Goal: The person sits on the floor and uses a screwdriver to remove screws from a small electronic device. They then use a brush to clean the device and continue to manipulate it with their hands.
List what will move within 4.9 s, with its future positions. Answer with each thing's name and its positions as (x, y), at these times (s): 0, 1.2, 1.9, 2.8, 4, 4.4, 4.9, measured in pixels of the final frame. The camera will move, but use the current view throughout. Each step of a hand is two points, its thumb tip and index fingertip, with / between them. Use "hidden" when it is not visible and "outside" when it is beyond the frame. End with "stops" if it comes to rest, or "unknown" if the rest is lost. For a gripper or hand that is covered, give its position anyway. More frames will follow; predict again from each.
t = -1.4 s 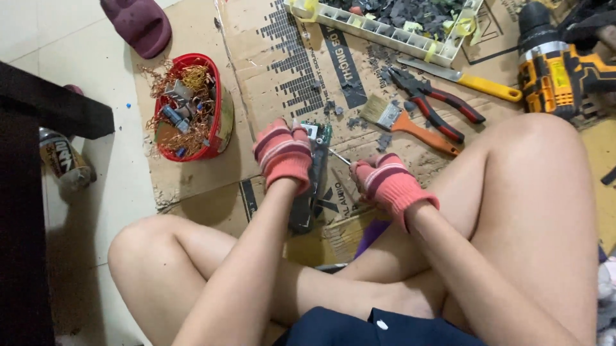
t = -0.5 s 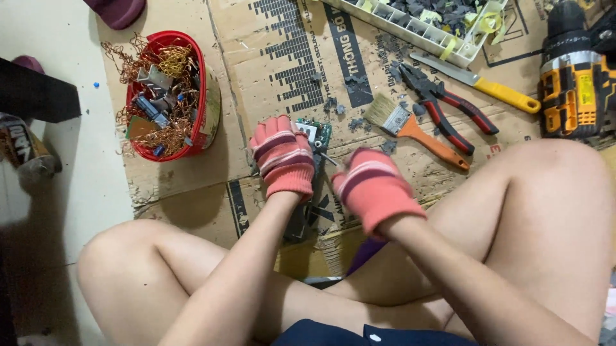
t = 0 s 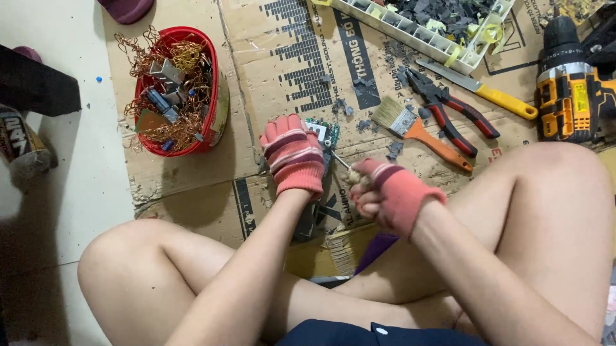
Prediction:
screwdriver with beige handle: (353, 174) (363, 154) hidden (366, 156) (349, 214) (350, 275) (331, 292)
black rectangular electronic device: (316, 187) (318, 179) (290, 196) (323, 163) (313, 182) stops
small white cylindrical component: (328, 143) hidden hidden (333, 146) (309, 175) (285, 183) (247, 203)
left hand: (311, 134)/(298, 122) (311, 133)/(299, 126) (311, 126)/(302, 125) (313, 131)/(300, 125) (301, 164)/(361, 153) (301, 167)/(333, 189) (246, 181)/(292, 193)
right hand: (353, 171)/(355, 180) (368, 164)/(359, 150) (324, 139)/(325, 126) (356, 168)/(367, 155) (376, 201)/(365, 187) (348, 295)/(340, 258) (327, 315)/(319, 271)

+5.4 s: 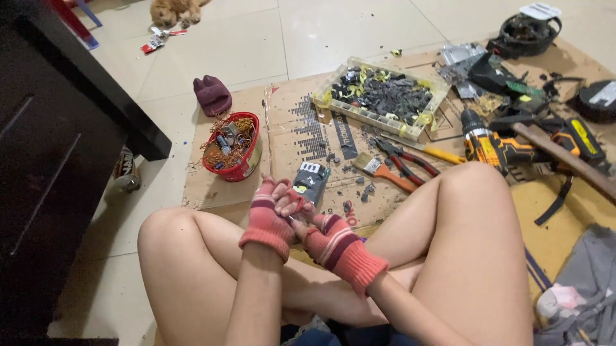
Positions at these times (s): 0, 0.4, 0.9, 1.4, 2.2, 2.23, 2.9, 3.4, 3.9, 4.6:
screwdriver with beige handle: (299, 227) (297, 230) (306, 223) (314, 217) (326, 210) (325, 208) (322, 204) (309, 212) (295, 219) (357, 189)
small white cylindrical component: hidden hidden hidden (291, 198) (302, 193) (301, 193) (298, 185) hidden hidden (275, 182)
left hand: (261, 172)/(274, 197) (244, 163)/(263, 191) (281, 186)/(281, 205) (289, 182)/(295, 184) (300, 194)/(309, 192) (299, 191)/(308, 189) (296, 181)/(306, 178) (284, 182)/(293, 185) (277, 225)/(287, 187) (276, 181)/(285, 181)
right hand: (263, 214)/(268, 219) (270, 206)/(277, 228) (285, 244)/(292, 221) (301, 223)/(316, 221) (312, 213)/(323, 204) (310, 212)/(321, 203) (332, 200)/(324, 206) (310, 243)/(313, 224) (311, 248)/(314, 235) (352, 193)/(345, 201)

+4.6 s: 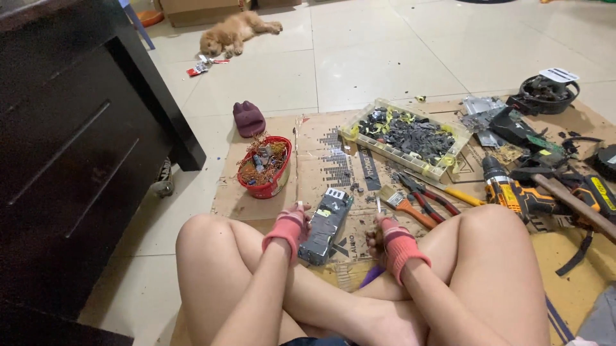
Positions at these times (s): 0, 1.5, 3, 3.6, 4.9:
screwdriver with beige handle: (379, 221) (371, 168) stops
small white cylindrical component: (299, 205) (357, 226) hidden (242, 179) (264, 162)
left hand: (300, 204)/(309, 206) (359, 232)/(357, 229) (328, 214)/(322, 217) (244, 178)/(242, 180) (291, 186)/(289, 179)
right hand: (376, 224)/(367, 231) (360, 223)/(363, 219) (361, 216)/(365, 217) (364, 224)/(366, 224) (362, 226)/(362, 225)

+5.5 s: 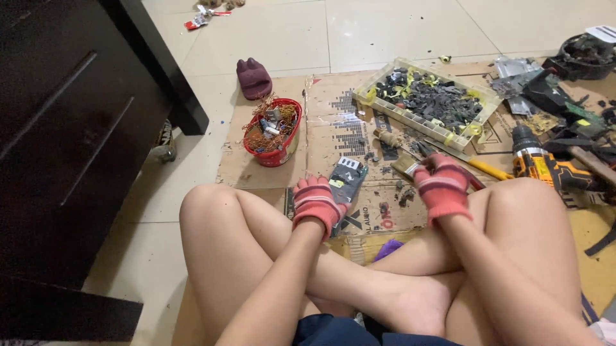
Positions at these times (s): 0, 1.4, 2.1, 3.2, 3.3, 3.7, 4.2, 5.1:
screwdriver with beige handle: (390, 139) (390, 139) (385, 136) (374, 176) (368, 192) (372, 190) (373, 179) (367, 189)
black rectangular electronic device: (341, 189) (370, 201) (341, 183) (396, 196) (388, 201) stops
left hand: (349, 204)/(325, 185) (362, 221)/(348, 193) (345, 186)/(330, 184) (371, 199)/(354, 176) (369, 201)/(356, 181) (364, 203)/(360, 192) (369, 193)/(355, 187) (363, 181)/(362, 183)
right hand: (417, 174)/(417, 171) (416, 188)/(418, 186) (386, 153)/(393, 134) (400, 188)/(398, 184) (392, 199)/(390, 190) (392, 199)/(387, 189) (385, 188)/(398, 175) (374, 197)/(373, 190)

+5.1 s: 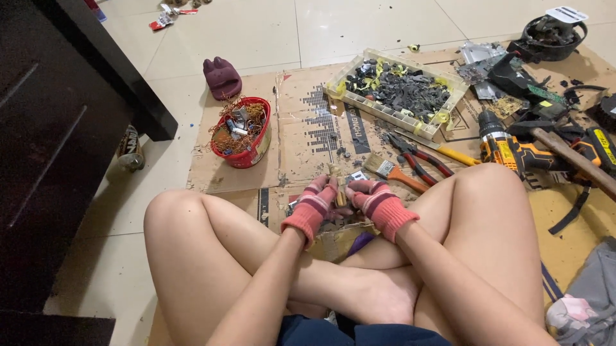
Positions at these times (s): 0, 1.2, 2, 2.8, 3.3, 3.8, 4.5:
screwdriver with beige handle: (337, 185) (343, 184) (336, 193) (318, 189) (308, 191) (307, 183) (325, 195)
left hand: (333, 176)/(333, 178) (338, 171)/(343, 182) (333, 182)/(333, 191) (307, 179)/(313, 187) (297, 185)/(310, 194) (300, 173)/(308, 190) (323, 188)/(327, 205)
right hand: (342, 192)/(342, 185) (351, 174)/(350, 178) (356, 180)/(354, 188) (338, 189)/(340, 189) (317, 188)/(319, 191) (307, 205)/(302, 199) (335, 195)/(335, 196)

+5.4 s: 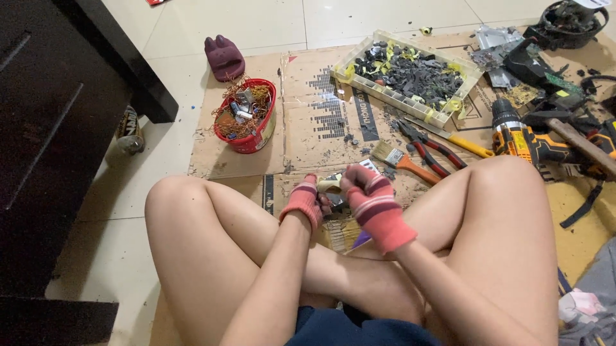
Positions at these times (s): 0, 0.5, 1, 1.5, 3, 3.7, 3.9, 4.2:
screwdriver with beige handle: (327, 185) (322, 179) (327, 171) (333, 186) (344, 192) (344, 177) (340, 176) (334, 175)
left hand: (316, 176)/(321, 188) (313, 172)/(319, 185) (315, 165)/(328, 175) (327, 165)/(324, 171) (338, 177)/(340, 178) (337, 164)/(334, 165) (319, 163)/(313, 165) (310, 163)/(317, 173)
right hand: (339, 182)/(339, 184) (333, 180)/(337, 183) (357, 169)/(361, 171) (351, 186)/(355, 183) (361, 199)/(359, 198) (361, 172)/(360, 181) (362, 171)/(359, 182) (356, 165)/(353, 179)

